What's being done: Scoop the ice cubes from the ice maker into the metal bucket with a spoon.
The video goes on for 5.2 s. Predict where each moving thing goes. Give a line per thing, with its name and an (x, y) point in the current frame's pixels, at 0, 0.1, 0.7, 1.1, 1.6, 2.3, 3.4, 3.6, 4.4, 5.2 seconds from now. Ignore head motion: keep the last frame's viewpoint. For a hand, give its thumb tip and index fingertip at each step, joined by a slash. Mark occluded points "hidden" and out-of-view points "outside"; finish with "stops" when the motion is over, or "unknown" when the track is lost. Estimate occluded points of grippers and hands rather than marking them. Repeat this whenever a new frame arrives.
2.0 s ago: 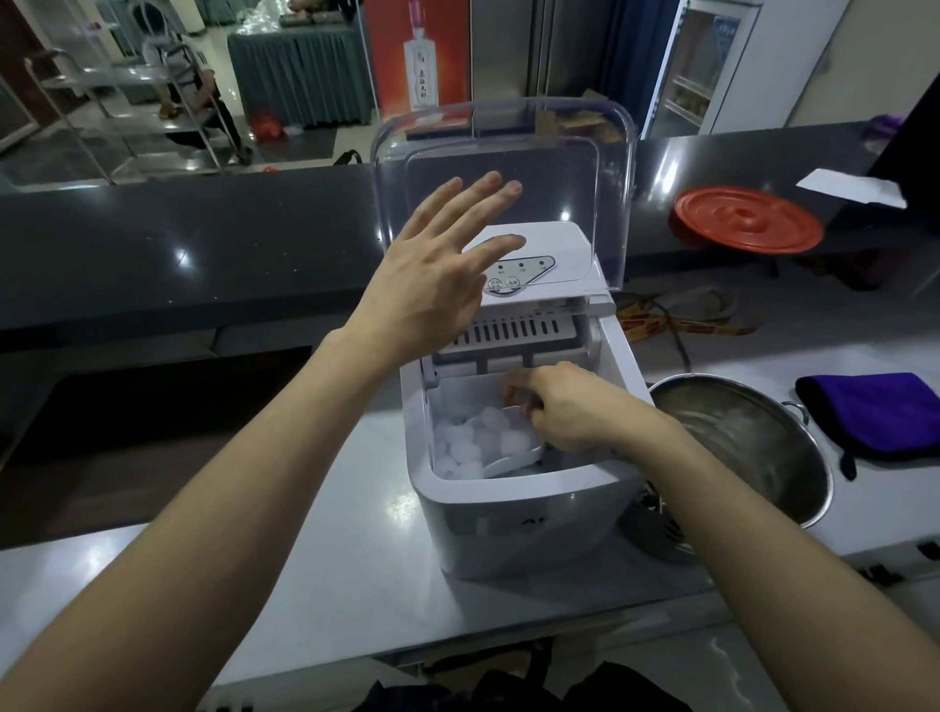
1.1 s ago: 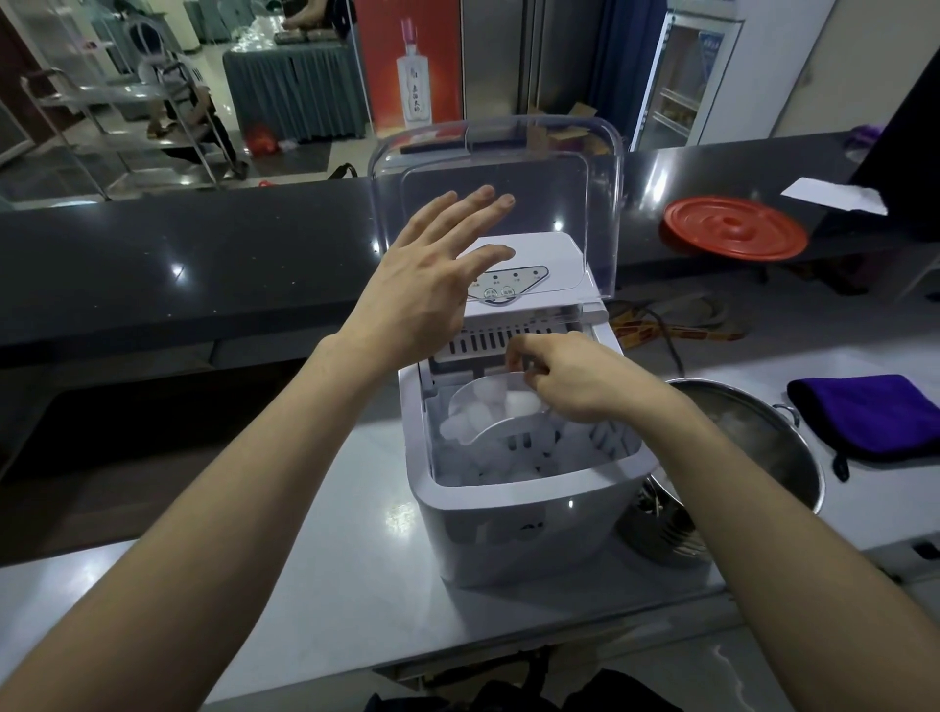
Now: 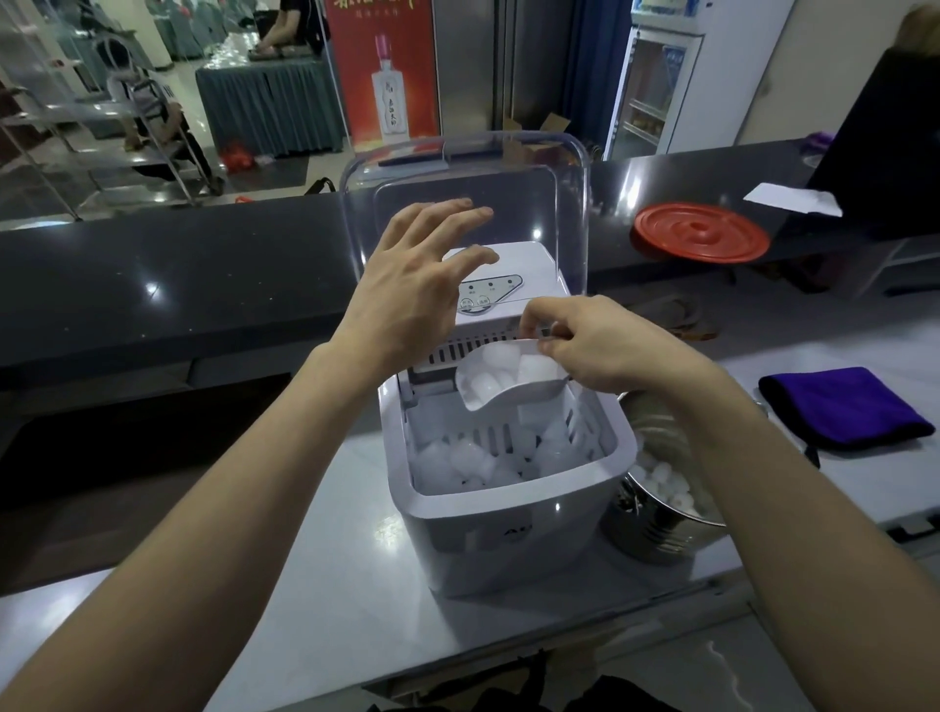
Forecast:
translucent white plastic ice scoop: (510, 374) (527, 370) (680, 386) (711, 441) (661, 384) (520, 396) (473, 455) (474, 453) (475, 407) (622, 368)
left hand: (443, 273)/(482, 248) (467, 275)/(503, 250) (584, 290)/(606, 254) (584, 301)/(600, 266) (563, 301)/(596, 258) (488, 296)/(508, 253) (464, 297)/(480, 260) (453, 290)/(477, 261) (433, 292)/(479, 257) (557, 284)/(575, 252)
right hand: (544, 336)/(525, 338) (564, 334)/(545, 337) (728, 369)/(714, 372) (768, 425)/(748, 414) (703, 357)/(699, 358) (537, 367)/(531, 355) (500, 423)/(473, 423) (501, 417)/(475, 419) (514, 370)/(487, 367) (675, 353)/(651, 351)

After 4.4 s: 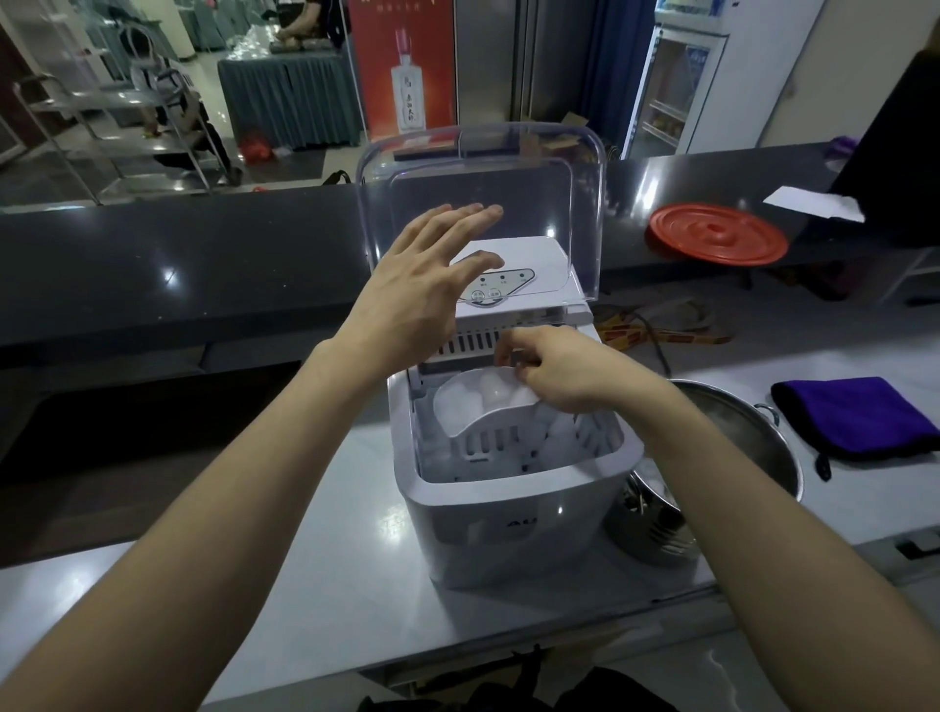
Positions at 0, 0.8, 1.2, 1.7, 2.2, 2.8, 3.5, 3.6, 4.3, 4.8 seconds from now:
translucent white plastic ice scoop: (482, 399) (631, 366) (706, 400) (708, 432) (667, 349) (527, 372) (542, 400) stops
left hand: (445, 283)/(491, 250) (569, 279)/(588, 248) (632, 299)/(647, 264) (629, 303)/(639, 271) (595, 290)/(624, 247) (513, 277)/(533, 211) (579, 252)/(610, 132) (578, 251)/(611, 133) (573, 257)/(602, 144) (571, 257)/(597, 149)
right hand: (523, 364)/(495, 360) (686, 353)/(662, 350) (774, 398)/(745, 392) (772, 425)/(750, 411) (723, 328)/(715, 334) (555, 337)/(537, 331) (566, 365)/(546, 354) (565, 366)/(544, 354) (554, 365)/(528, 356) (551, 362)/(522, 358)

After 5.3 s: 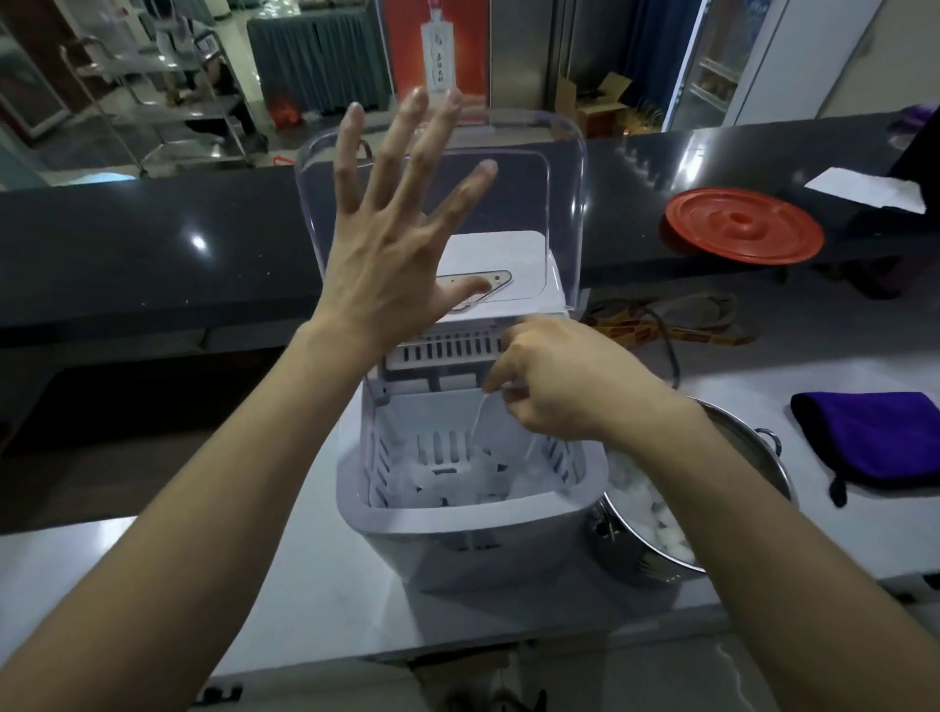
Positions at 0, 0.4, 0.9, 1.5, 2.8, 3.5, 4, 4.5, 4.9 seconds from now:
translucent white plastic ice scoop: (502, 429) (502, 429) (510, 450) (466, 444) (436, 450) (434, 433) (501, 364) (667, 390) (694, 462)
left hand: (494, 272)/(482, 148) (482, 277)/(470, 165) (483, 275)/(470, 171) (480, 271)/(465, 175) (480, 268)/(462, 174) (471, 241)/(460, 173) (503, 239)/(504, 184) (589, 252)/(595, 189) (586, 275)/(589, 233)
right hand: (501, 388)/(476, 382) (504, 391)/(476, 381) (512, 412)/(509, 414) (487, 409)/(489, 410) (477, 415)/(462, 413) (486, 401)/(458, 401) (556, 339)/(529, 338) (737, 389)/(712, 386) (765, 467)/(737, 446)

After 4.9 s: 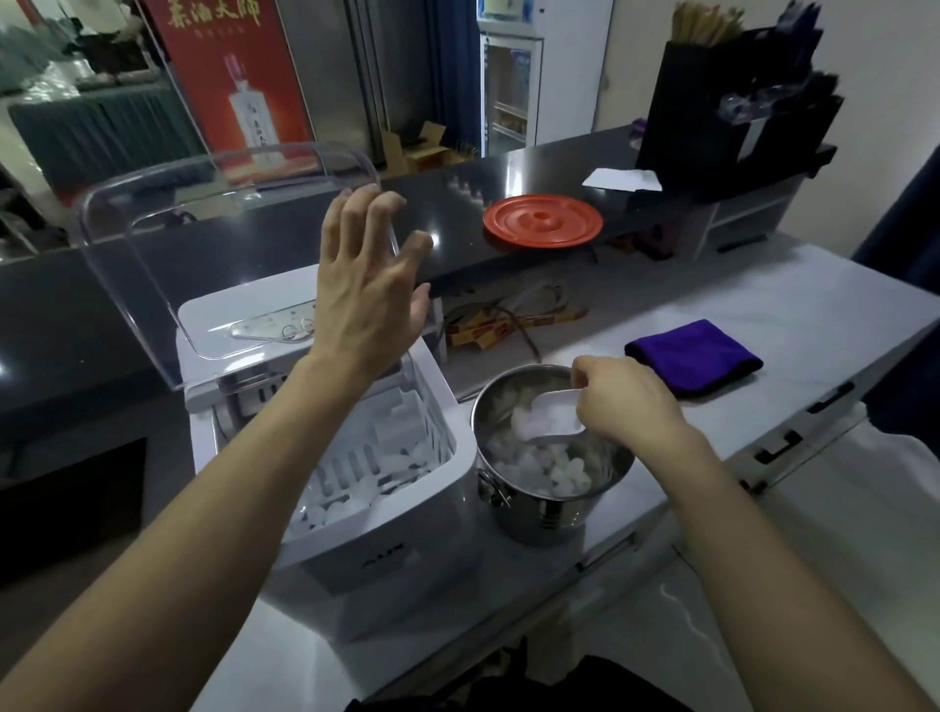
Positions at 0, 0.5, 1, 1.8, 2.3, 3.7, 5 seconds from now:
translucent white plastic ice scoop: (555, 415) (515, 370) (378, 432) (344, 487) (323, 507) (333, 434) (559, 411)
left hand: (417, 280)/(407, 242) (394, 278)/(391, 222) (295, 290)/(281, 233) (286, 306)/(280, 257) (288, 309)/(284, 265) (251, 311)/(283, 264) (417, 276)/(398, 233)
right hand: (605, 400)/(581, 391) (553, 337)/(550, 345) (384, 390)/(372, 389) (374, 437)/(365, 450) (354, 468)/(354, 469) (367, 380)/(342, 396) (605, 392)/(586, 384)

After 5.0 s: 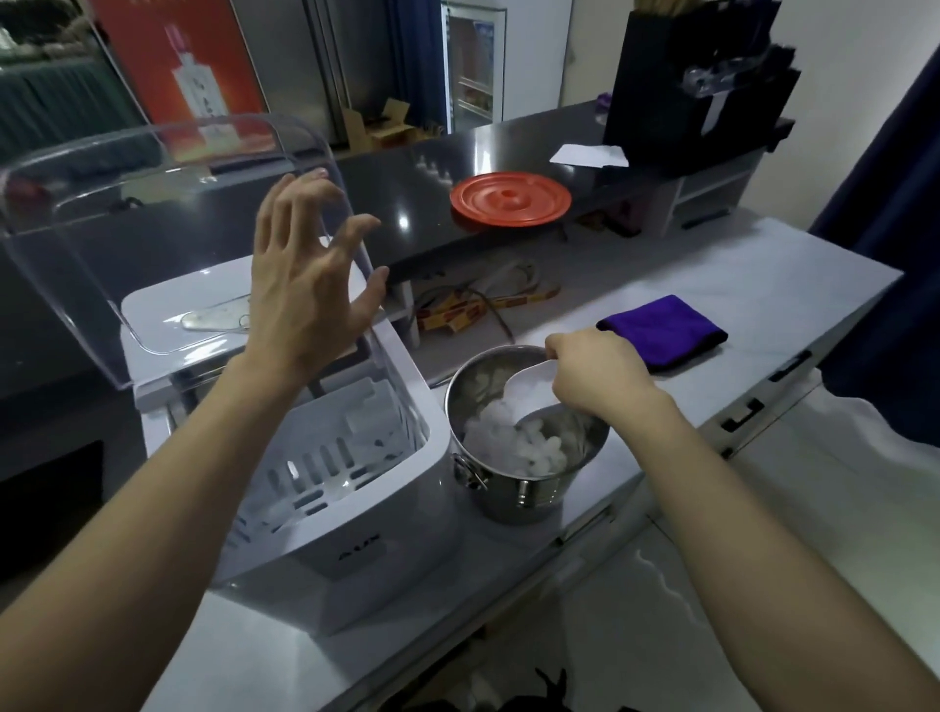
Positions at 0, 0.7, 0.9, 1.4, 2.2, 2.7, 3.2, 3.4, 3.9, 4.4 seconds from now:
translucent white plastic ice scoop: (533, 392) (446, 327) (371, 372) (351, 421) (357, 464) (332, 471) (333, 472) (332, 472) (319, 479) (292, 508)
left hand: (381, 258)/(359, 213) (340, 275)/(327, 211) (302, 280)/(292, 226) (263, 291)/(259, 245) (259, 293)/(264, 260) stops
right hand: (578, 371)/(559, 363) (495, 290)/(474, 284) (414, 328)/(393, 320) (338, 386)/(318, 376) (341, 415)/(324, 417) (328, 418)/(334, 420) (333, 421)/(339, 418) (338, 423)/(345, 422) (334, 423)/(335, 425) (323, 468)/(336, 477)

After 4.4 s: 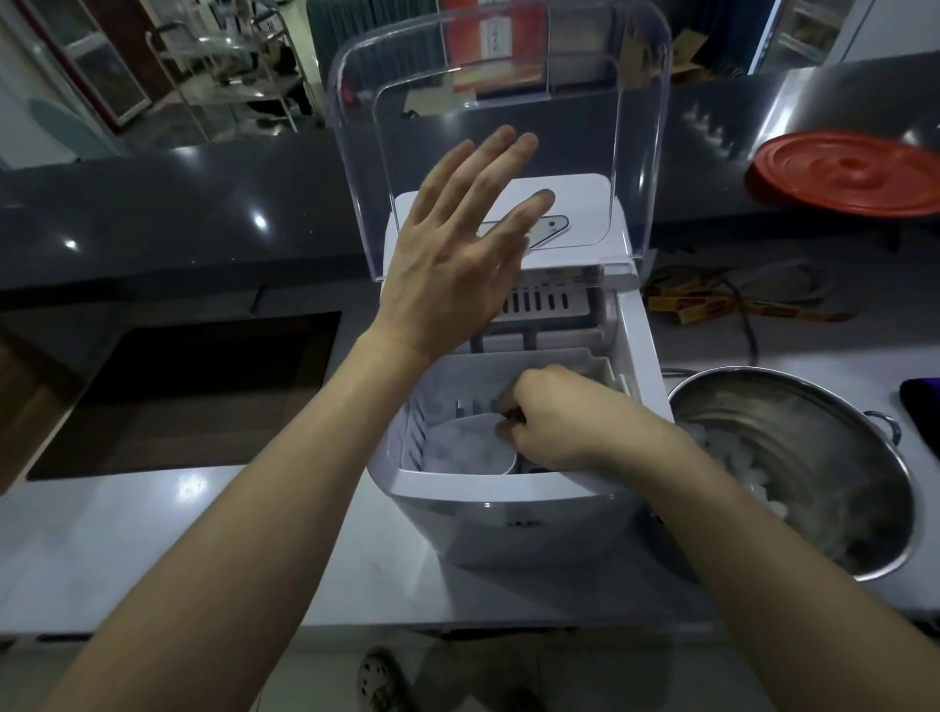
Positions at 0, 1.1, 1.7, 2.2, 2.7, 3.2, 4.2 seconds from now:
translucent white plastic ice scoop: (468, 445) (507, 364) (738, 361) (798, 460) (736, 341) (558, 383) (577, 434)
left hand: (511, 219)/(528, 188) (469, 205)/(525, 175) (647, 231)/(643, 173) (652, 234)/(641, 183) (587, 221)/(616, 163) (527, 226)/(545, 201) (533, 235)/(553, 207)
right hand: (508, 421)/(517, 434) (556, 325)/(534, 324) (833, 360)/(793, 369) (869, 448)/(859, 448) (830, 293)/(806, 302) (561, 336)/(538, 322) (575, 383)/(549, 378)

